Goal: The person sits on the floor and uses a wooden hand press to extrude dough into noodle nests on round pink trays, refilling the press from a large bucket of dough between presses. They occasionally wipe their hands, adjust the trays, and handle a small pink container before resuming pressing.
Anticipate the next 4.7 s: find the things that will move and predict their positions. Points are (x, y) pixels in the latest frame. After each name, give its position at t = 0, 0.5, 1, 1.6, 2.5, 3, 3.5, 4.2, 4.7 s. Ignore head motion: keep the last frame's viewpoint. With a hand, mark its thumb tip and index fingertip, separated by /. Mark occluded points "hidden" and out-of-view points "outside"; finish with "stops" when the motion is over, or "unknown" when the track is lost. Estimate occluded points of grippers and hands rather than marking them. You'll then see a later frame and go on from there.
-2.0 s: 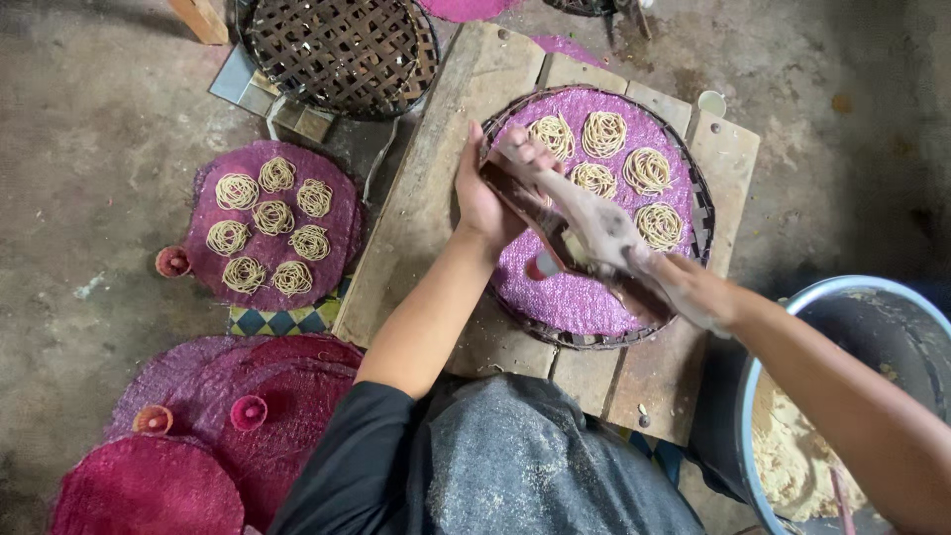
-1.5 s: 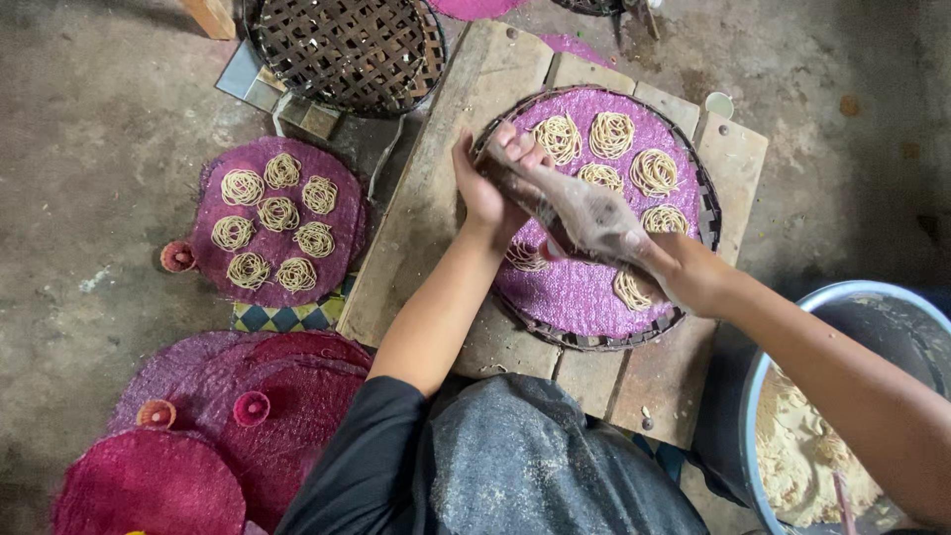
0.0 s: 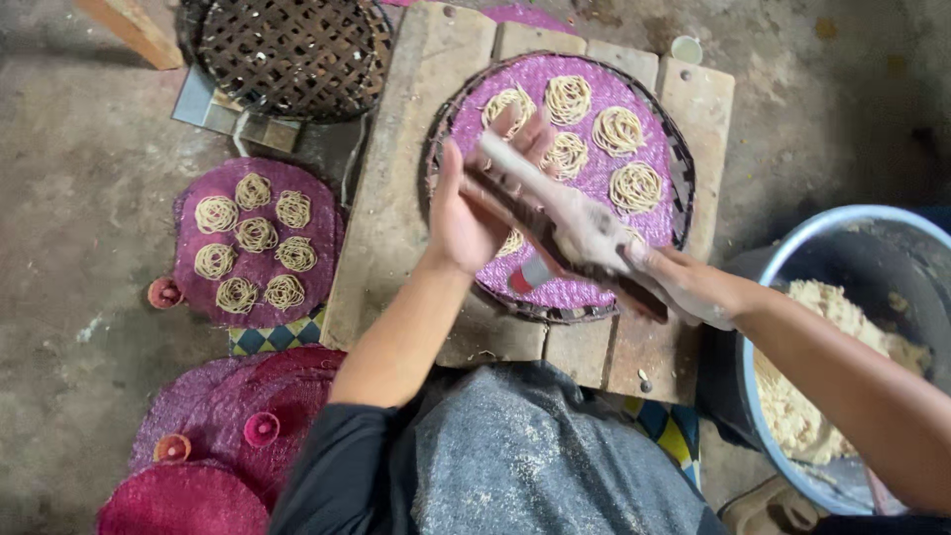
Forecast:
wooden noodle press: (580, 238) (591, 243) (597, 240) (612, 224) (741, 277) (752, 296) (753, 297) (561, 397) (469, 467)
noodle nest: (507, 239) (507, 239) (507, 239) (507, 239) (537, 239) (524, 242) (515, 244) (490, 250) (490, 250)
left hand: (455, 153)/(509, 134) (479, 141)/(507, 178) (481, 141)/(507, 175) (537, 186)/(564, 208) (533, 259)/(533, 259) (556, 256)/(563, 249) (543, 279)/(556, 256) (581, 404)/(568, 357) (478, 421)/(467, 415)
right hand: (635, 244)/(620, 288) (634, 259)/(641, 297) (643, 258)/(652, 294) (657, 253)/(652, 241) (751, 340)/(706, 328) (757, 361)/(717, 315) (761, 356)/(718, 315) (615, 445)/(624, 373) (547, 490)/(550, 445)

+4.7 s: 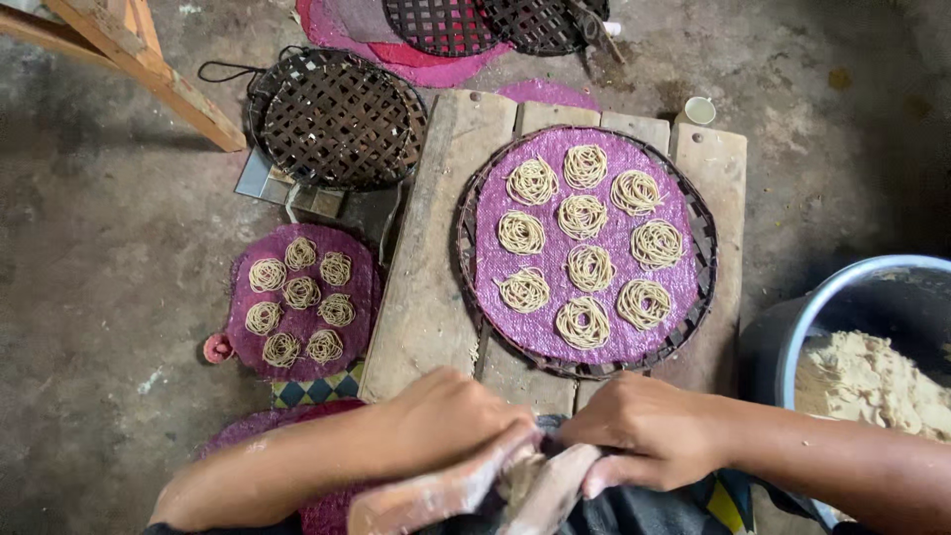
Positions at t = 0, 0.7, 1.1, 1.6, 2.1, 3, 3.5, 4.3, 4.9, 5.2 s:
wooden noodle press: (513, 479) (497, 298) (464, 260) (412, 274) (426, 268) (742, 294) (884, 326) outside (918, 375) (921, 370)
long pink spoon: (946, 499) (946, 499) (946, 499) (946, 499) (946, 499) (946, 499) outside (873, 467) outside outside
noodle nest: (523, 290) (523, 290) (523, 290) hidden hidden (691, 298) hidden hidden hidden hidden
left hand: (520, 435)/(510, 432) (491, 341)/(500, 324) (462, 291)/(468, 290) (429, 309)/(433, 300) (446, 303)/(450, 292) (727, 307)/(747, 259) (864, 361)/(884, 347) outside (896, 413)/outside (919, 417)/outside
right hand: (591, 496)/(592, 459) (579, 276)/(571, 230) (544, 268)/(545, 250) (538, 279)/(531, 267) (527, 269)/(527, 255) (788, 362)/(778, 324) outside (895, 500)/(872, 462) outside outside

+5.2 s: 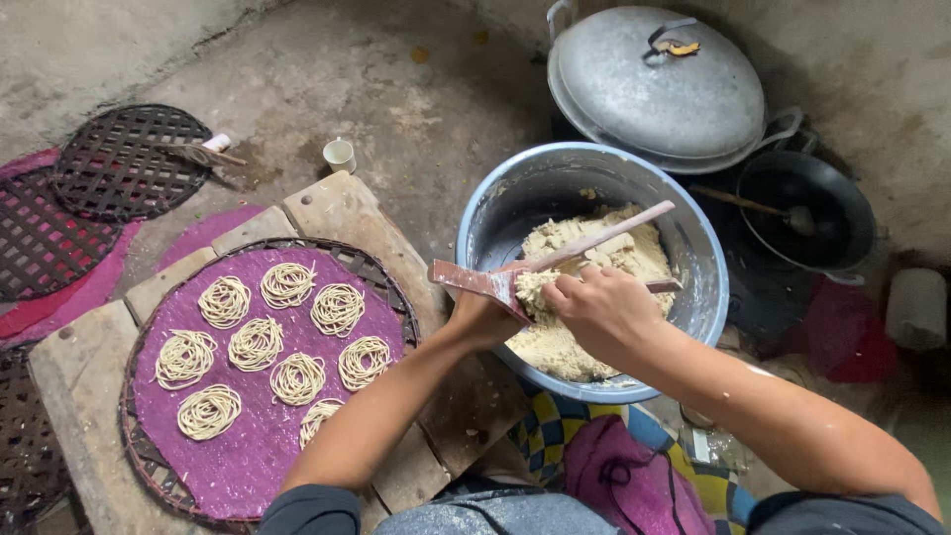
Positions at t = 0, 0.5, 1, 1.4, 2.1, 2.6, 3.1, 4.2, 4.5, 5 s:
wooden noodle press: (513, 279) (513, 267) (524, 259) (497, 225) (477, 188) (440, 317) outside (129, 423) (152, 419) (141, 411)
long pink spoon: (654, 287) (652, 254) (643, 269) (572, 221) (543, 281) (531, 321) stops
left hand: (539, 312)/(541, 269) (546, 294)/(550, 250) (539, 273)/(543, 227) (523, 221)/(515, 196) (475, 215)/(467, 185) (426, 395)/(456, 360) outside/(235, 515) outside outside outside
right hand: (564, 301)/(551, 286) (597, 277)/(587, 276) (600, 274)/(595, 274) (605, 258)/(602, 249) (547, 304)/(543, 289) (497, 266)/(459, 198) outside (207, 394)/(271, 373) (220, 390)/(289, 388) (221, 381)/(286, 385)

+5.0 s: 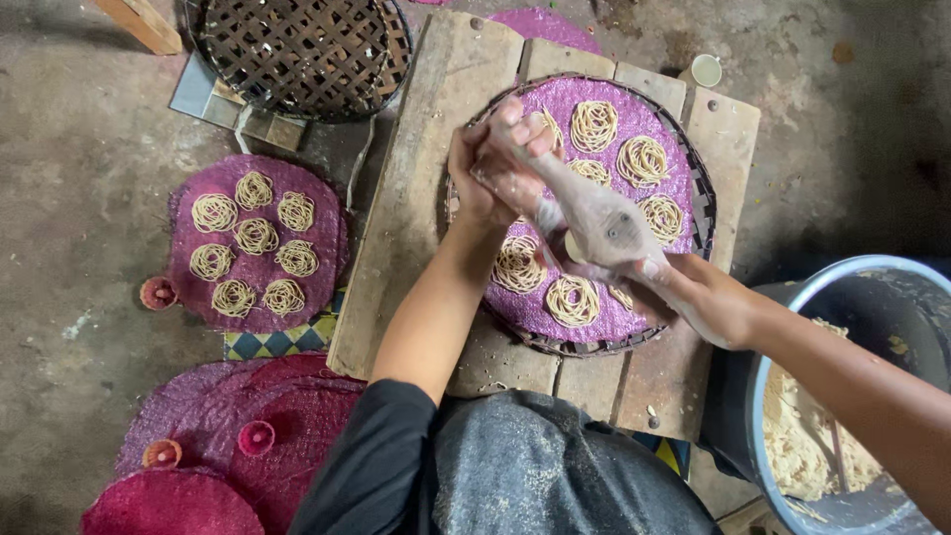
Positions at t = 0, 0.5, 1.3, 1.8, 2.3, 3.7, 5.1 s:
wooden noodle press: (597, 232) (605, 232) (769, 266) (627, 269) (653, 275) (776, 273) (682, 270)
round pink mesh mat: (267, 434) (267, 434) (267, 434) (267, 434) (260, 435) (171, 153) (594, 224)
small pink cup: (256, 438) (256, 438) (259, 430) (275, 374) stops
left hand: (479, 121)/(506, 124) (548, 219)/(558, 204) (221, 395)/(146, 434) (258, 439)/(219, 451) (235, 413)/(241, 388) (348, 165)/(313, 104) (511, 192)/(504, 169)
right hand: (647, 262)/(640, 294) (648, 271)/(627, 264) (775, 354)/(694, 284) (663, 349)/(573, 282) (685, 353)/(606, 286) (776, 346)/(704, 261) (778, 357)/(677, 305)

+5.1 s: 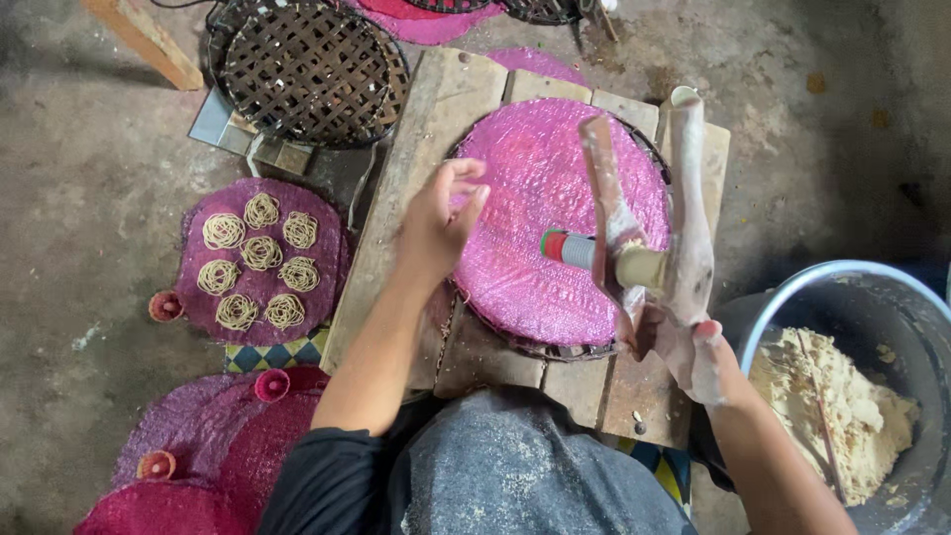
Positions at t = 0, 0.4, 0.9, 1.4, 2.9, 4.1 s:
wooden noodle press: (642, 265) (703, 243) (779, 265) (798, 274) (553, 282) (539, 225)
round pink mesh mat: (557, 220) (560, 213) (529, 233) (538, 226) (557, 240) (557, 240)
left hand: (484, 194)/(479, 175) (488, 179)/(480, 165) (423, 230)/(419, 212) (487, 170)/(507, 141) (413, 168)/(482, 160) (397, 129)/(441, 139)
right hand: (726, 337)/(643, 301) (766, 327)/(654, 277) (832, 358)/(700, 285) (834, 378)/(706, 292) (618, 288)/(571, 334) (582, 248)/(602, 293)

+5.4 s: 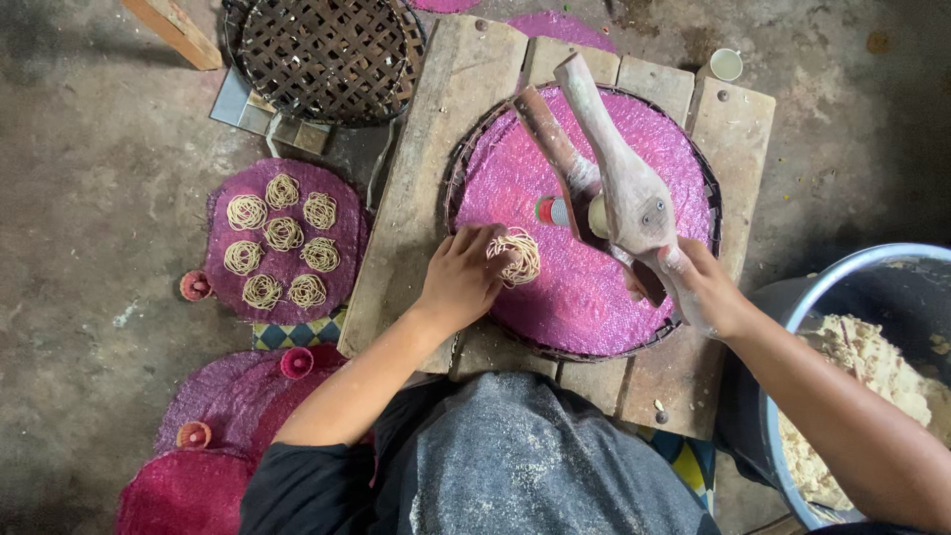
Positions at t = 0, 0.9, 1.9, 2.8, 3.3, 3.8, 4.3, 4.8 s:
wooden noodle press: (617, 211) (577, 210) (546, 133) (581, 96) (599, 73) (602, 55) (610, 48) (619, 56)
left hand: (498, 276)/(510, 254) (428, 114)/(504, 89) (396, 35)/(444, 59) (502, 149)/(490, 175) outside outside outside (568, 8)/(607, 80)
right hand: (667, 248)/(633, 259) (638, 216)/(609, 249) (588, 148)/(605, 199) (618, 119)/(614, 155) (645, 93)/(648, 146) (643, 79)/(645, 109) (651, 73)/(654, 106) (651, 80)/(647, 84)

